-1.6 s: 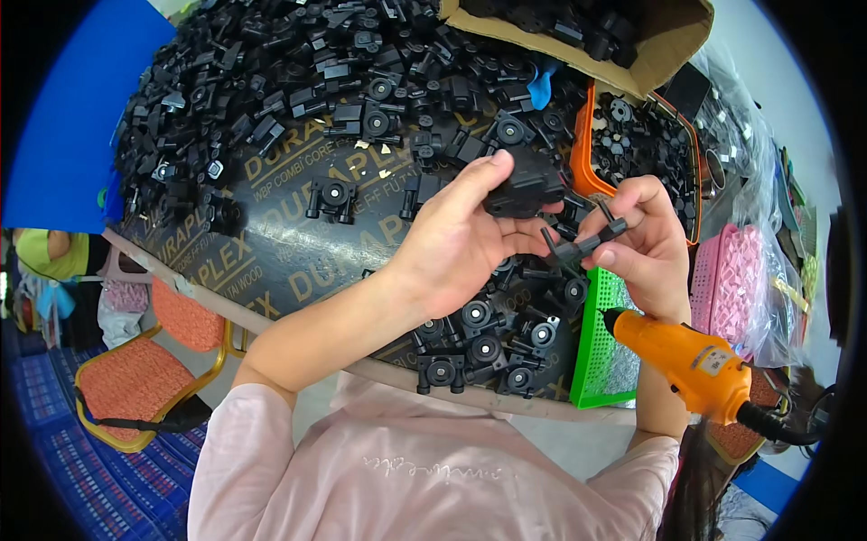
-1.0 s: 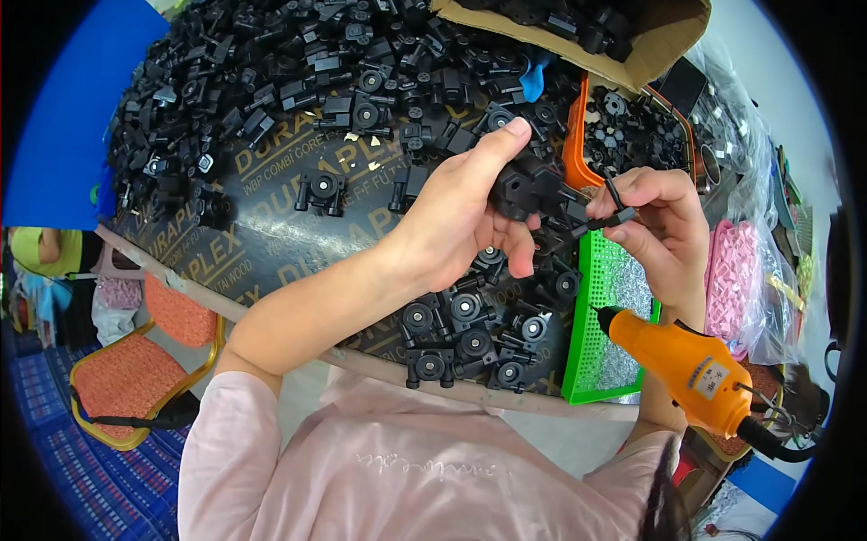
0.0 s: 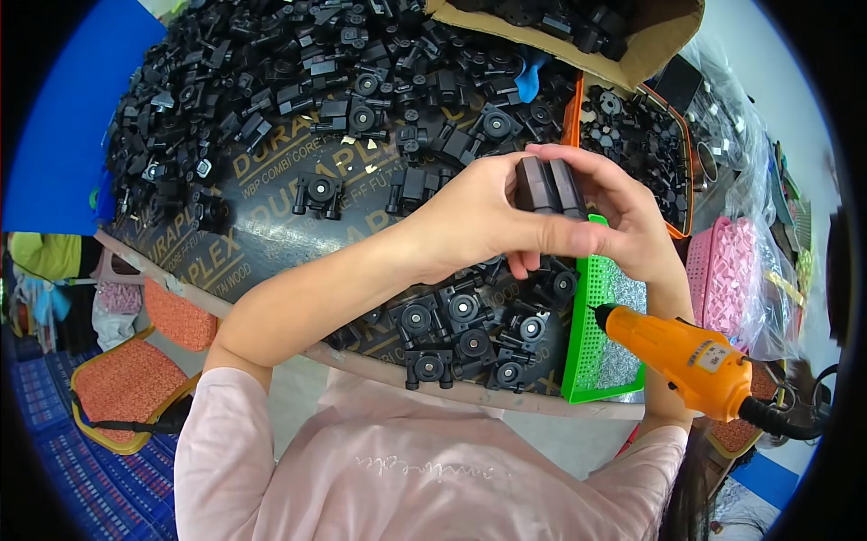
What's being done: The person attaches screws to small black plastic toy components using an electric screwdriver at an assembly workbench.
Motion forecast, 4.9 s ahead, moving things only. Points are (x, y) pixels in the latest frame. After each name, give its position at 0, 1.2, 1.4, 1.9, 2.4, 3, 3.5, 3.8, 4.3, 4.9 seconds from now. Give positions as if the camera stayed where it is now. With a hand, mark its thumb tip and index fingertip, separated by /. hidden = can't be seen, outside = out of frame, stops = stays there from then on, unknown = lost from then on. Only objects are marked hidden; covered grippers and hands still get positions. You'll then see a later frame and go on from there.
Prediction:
orange electric screwdriver: (681, 358) (714, 278) (708, 275) (701, 276) (708, 370) (677, 394) (718, 339) (699, 276) (703, 276) (682, 412)
black hexagonal plastic block: (545, 189) (491, 302) (492, 301) (498, 308) (510, 328) (516, 337) (498, 315) (498, 289) (487, 288) (504, 320)
black cover plate with pegs: (574, 189) (491, 300) (493, 300) (498, 308) (510, 328) (517, 337) (502, 314) (520, 284) hidden hidden
left hand: (591, 209)/(575, 209) (498, 349)/(516, 272) (500, 350)/(517, 274) (509, 354)/(530, 285) (524, 344)/(543, 301) (522, 349)/(540, 313) (514, 346)/(519, 306) (488, 269)/(516, 246) (478, 281)/(501, 239) (519, 353)/(520, 289)
right hand: (563, 246)/(550, 147) (712, 279)/(702, 233) (701, 277)/(687, 230) (684, 273)/(676, 231) (738, 451)/(757, 339) (667, 478)/(684, 390) (749, 407)/(753, 322) (700, 286)/(676, 227) (682, 277)/(670, 229) (700, 490)/(722, 407)

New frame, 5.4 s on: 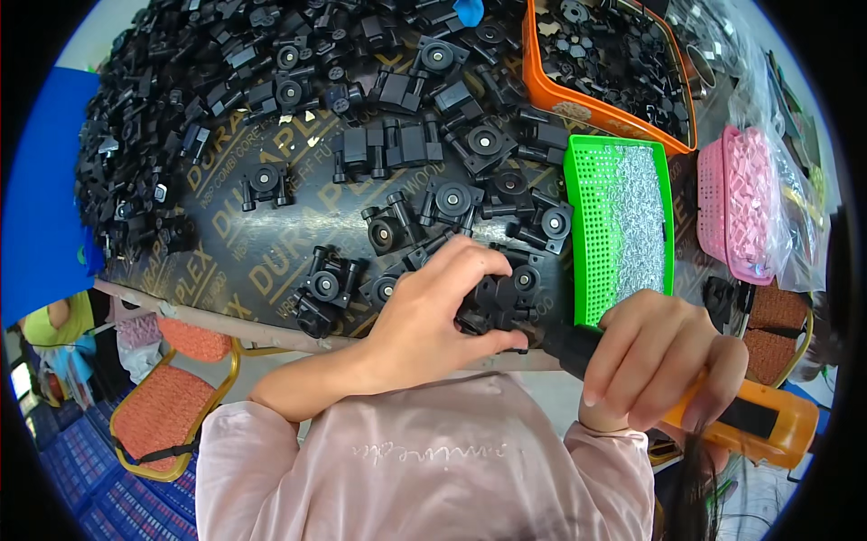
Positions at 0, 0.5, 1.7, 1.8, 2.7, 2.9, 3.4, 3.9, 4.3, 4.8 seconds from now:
orange electric screwdriver: (698, 396) (743, 407) (713, 357) (714, 357) (720, 372) (716, 369) (709, 376) (716, 365) stops
black hexagonal plastic block: (490, 303) (493, 357) hidden hidden hidden hidden hidden hidden hidden hidden
black square toy part with round disc: (543, 138) (543, 138) (543, 138) (543, 138) (543, 138) (543, 138) (543, 138) (543, 138) (559, 137) (551, 154)
left hand: (513, 337)/(505, 272) (474, 417)/(490, 368) (372, 278)/(369, 215) (401, 247)/(411, 186) outside (497, 68)/(514, 33) (496, 230)/(512, 203) (511, 145)/(524, 120) (543, 143)/(552, 106) (513, 108)/(507, 96)
right hand: (700, 473)/(699, 410) (782, 443)/(780, 450) (696, 439)/(721, 342) (696, 438)/(725, 338) (694, 439)/(717, 348) (701, 426)/(720, 356) (683, 453)/(715, 356) (695, 442)/(723, 347) stops

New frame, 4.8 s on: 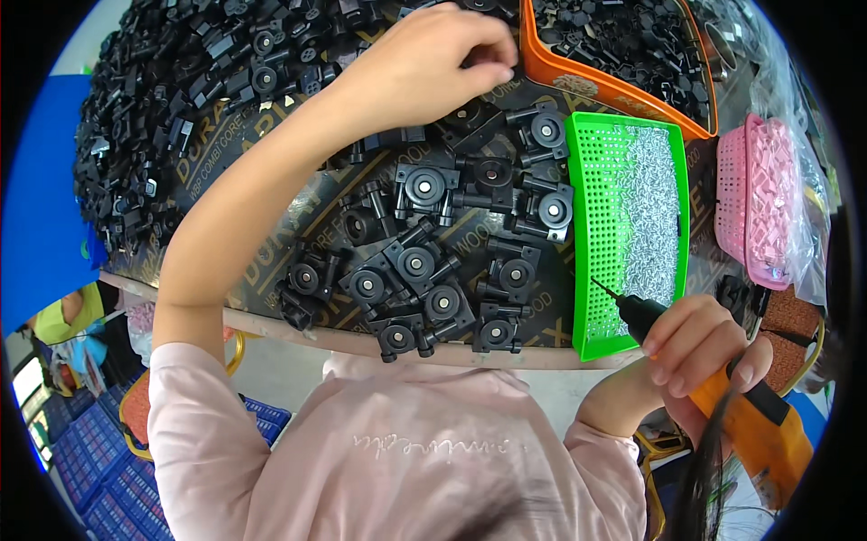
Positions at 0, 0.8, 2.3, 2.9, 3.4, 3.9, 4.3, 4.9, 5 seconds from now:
orange electric screwdriver: (725, 392) (767, 235) (730, 184) (711, 168) (701, 154) (727, 153) (734, 166) (730, 161) (757, 170)
black square toy part with round disc: (543, 133) (543, 133) (548, 137) (554, 138) (556, 140) (553, 142) (550, 143) (546, 141) (560, 146)
left hand: (505, 81)/(499, 67) (518, 154)/(536, 103) (537, 165)/(558, 106) (543, 168)/(555, 107) (544, 167)/(544, 122) (543, 171)/(555, 116) (539, 173)/(543, 112) (534, 173)/(538, 112) (541, 175)/(545, 114)
right hand: (689, 475)/(739, 382) (798, 306)/(767, 152) (774, 258)/(713, 112) (755, 272)/(660, 100) (722, 225)/(621, 79) (756, 310)/(675, 86) (763, 231)/(692, 92) (764, 227)/(693, 90) (799, 241)/(724, 73)

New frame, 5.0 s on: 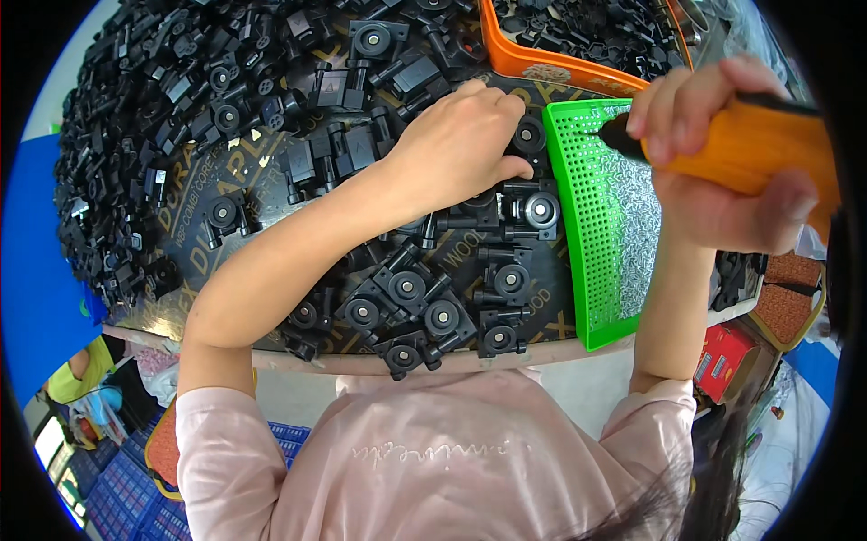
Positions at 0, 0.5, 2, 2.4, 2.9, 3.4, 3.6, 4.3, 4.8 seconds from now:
orange electric screwdriver: (738, 146) (662, 50) (691, 87) (741, 120) (638, 99) (624, 87) (622, 97) (712, 94) (705, 87)
left hand: (512, 168)/(506, 106) (514, 168)/(507, 108) (513, 168)/(504, 108) (505, 145)/(499, 66) (439, 167)/(443, 112) (443, 169)/(452, 126) (444, 169)/(447, 131) (455, 160)/(441, 102) (425, 168)/(447, 107)
right hand: (789, 214)/(692, 45) (675, 20)/outside (712, 117)/(621, 36) (814, 208)/(719, 29) (783, 257)/outside (704, 202)/(524, 46) (668, 206)/(517, 69) (737, 113)/(648, 26) (705, 93)/(638, 38)

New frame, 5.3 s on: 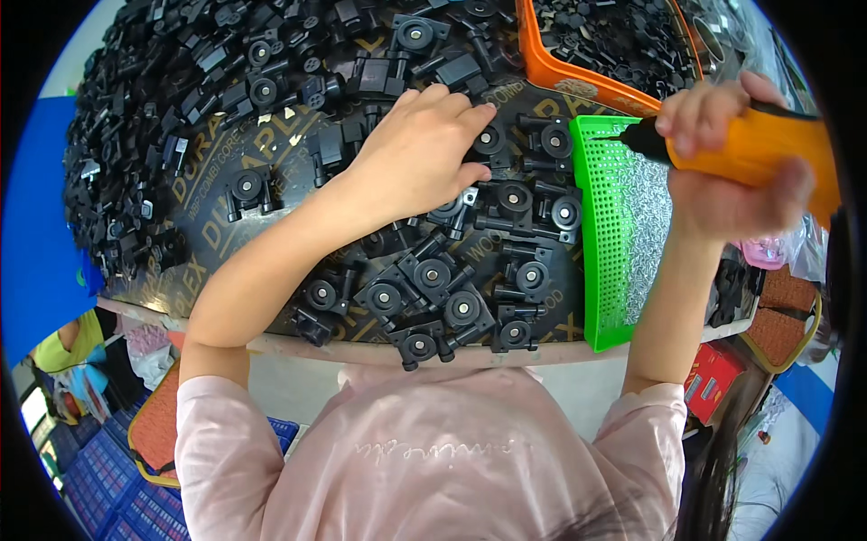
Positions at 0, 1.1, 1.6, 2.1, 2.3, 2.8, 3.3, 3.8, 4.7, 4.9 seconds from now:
orange electric screwdriver: (745, 146) (695, 108) (743, 142) (730, 138) (732, 135) (707, 170) (686, 127) (741, 115) (729, 116) (725, 110)
black square toy part with round disc: (485, 139) (485, 137) (472, 127) stops
left hand: (477, 168)/(489, 108) (483, 168)/(479, 122) (511, 236)/(518, 189) (494, 231)/(516, 176) (485, 228)/(512, 163) (487, 227)/(505, 166) (496, 227)/(497, 179) (488, 226)/(502, 166) stops
right hand: (802, 198)/(734, 70) (737, 188)/(565, 35) (741, 143)/(694, 81) (727, 138)/(685, 83) (724, 139)/(681, 85) (733, 221)/(613, 86) (670, 182)/(568, 91) (759, 147)/(687, 63) (717, 111)/(678, 72) (720, 110)/(675, 61)

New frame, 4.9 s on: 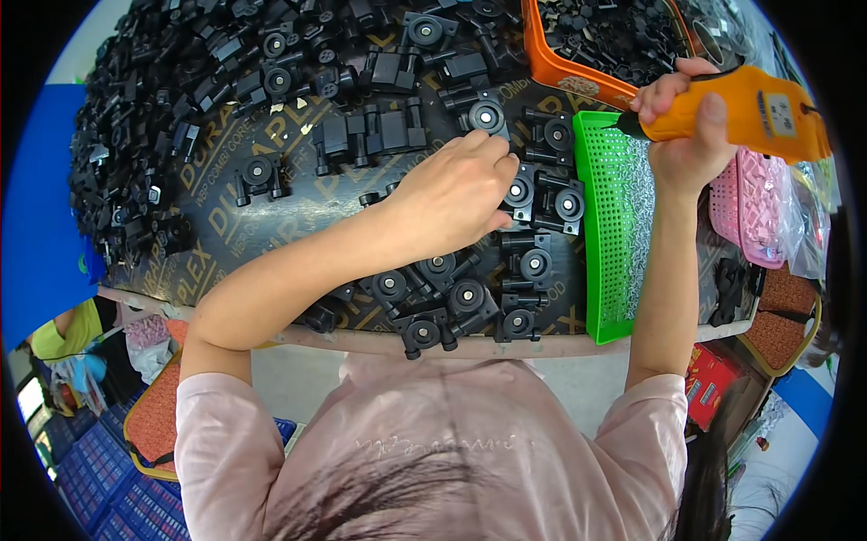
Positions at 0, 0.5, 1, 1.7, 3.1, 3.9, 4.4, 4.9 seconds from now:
orange electric screwdriver: (729, 111) (704, 257) (697, 255) (768, 178) (739, 200) (741, 175) (743, 195) (738, 197)
left hand: (497, 220)/(512, 162) (501, 220)/(518, 162) (504, 220)/(512, 171) (547, 229)/(560, 168) (543, 229)/(558, 179) stops
right hand: (723, 110)/(682, 65) (719, 344)/(656, 188) (664, 328)/(598, 190) (775, 187)/(725, 109) (755, 250)/(692, 129) (735, 220)/(642, 113) (736, 215)/(674, 134) (726, 223)/(667, 139)

